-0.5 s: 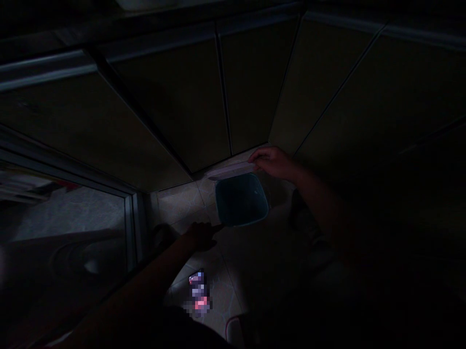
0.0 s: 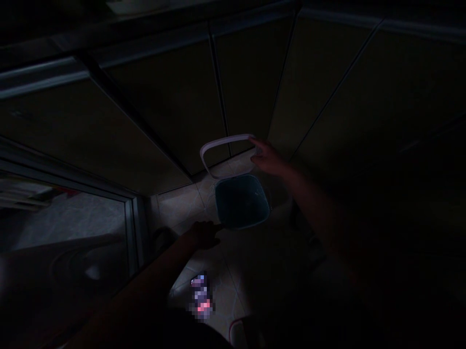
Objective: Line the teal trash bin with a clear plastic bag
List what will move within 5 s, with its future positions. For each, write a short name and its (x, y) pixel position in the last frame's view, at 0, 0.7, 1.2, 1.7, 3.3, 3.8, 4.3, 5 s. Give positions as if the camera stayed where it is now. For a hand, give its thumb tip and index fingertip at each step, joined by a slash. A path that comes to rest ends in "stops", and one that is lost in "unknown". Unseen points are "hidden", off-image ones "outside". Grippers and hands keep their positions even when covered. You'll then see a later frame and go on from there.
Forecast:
clear plastic bag: (243, 203) (243, 203) (242, 204) (236, 206) hidden (242, 296) (248, 299) (251, 271)
left hand: (219, 241)/(224, 226) (211, 218)/(212, 209) (208, 210)/(204, 214) (200, 208)/(196, 204) unknown
right hand: (251, 158)/(245, 138) (267, 177)/(261, 175) unknown

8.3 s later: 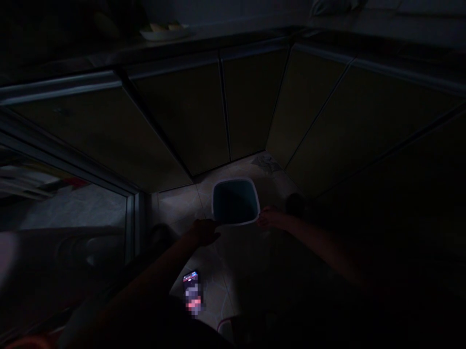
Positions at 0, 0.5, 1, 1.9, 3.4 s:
left hand: (220, 234)/(221, 224) (217, 232)/(218, 226) (220, 230)/(215, 235) (171, 151)/(184, 181) unknown

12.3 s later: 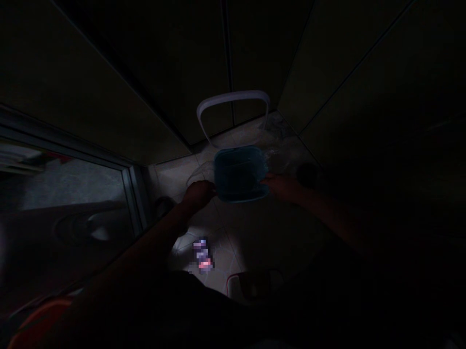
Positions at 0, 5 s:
left hand: (216, 192)/(216, 192) (229, 208)/(233, 210)

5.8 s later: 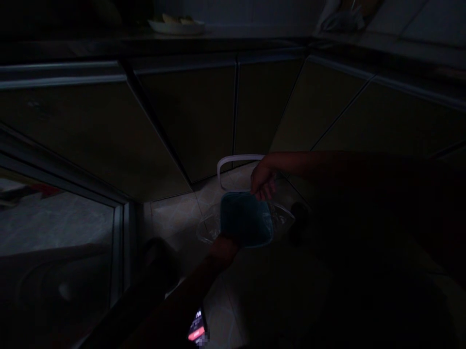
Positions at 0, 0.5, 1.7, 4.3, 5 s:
left hand: (231, 248)/(237, 248) (232, 245)/(233, 247) (233, 247)/(234, 249) (212, 189)/(211, 184) (212, 180)/(212, 181)
right hand: (251, 199)/(259, 200) (256, 215)/(252, 217) (219, 203)/(210, 194) (271, 186)/(271, 178) (275, 180)/(275, 168)

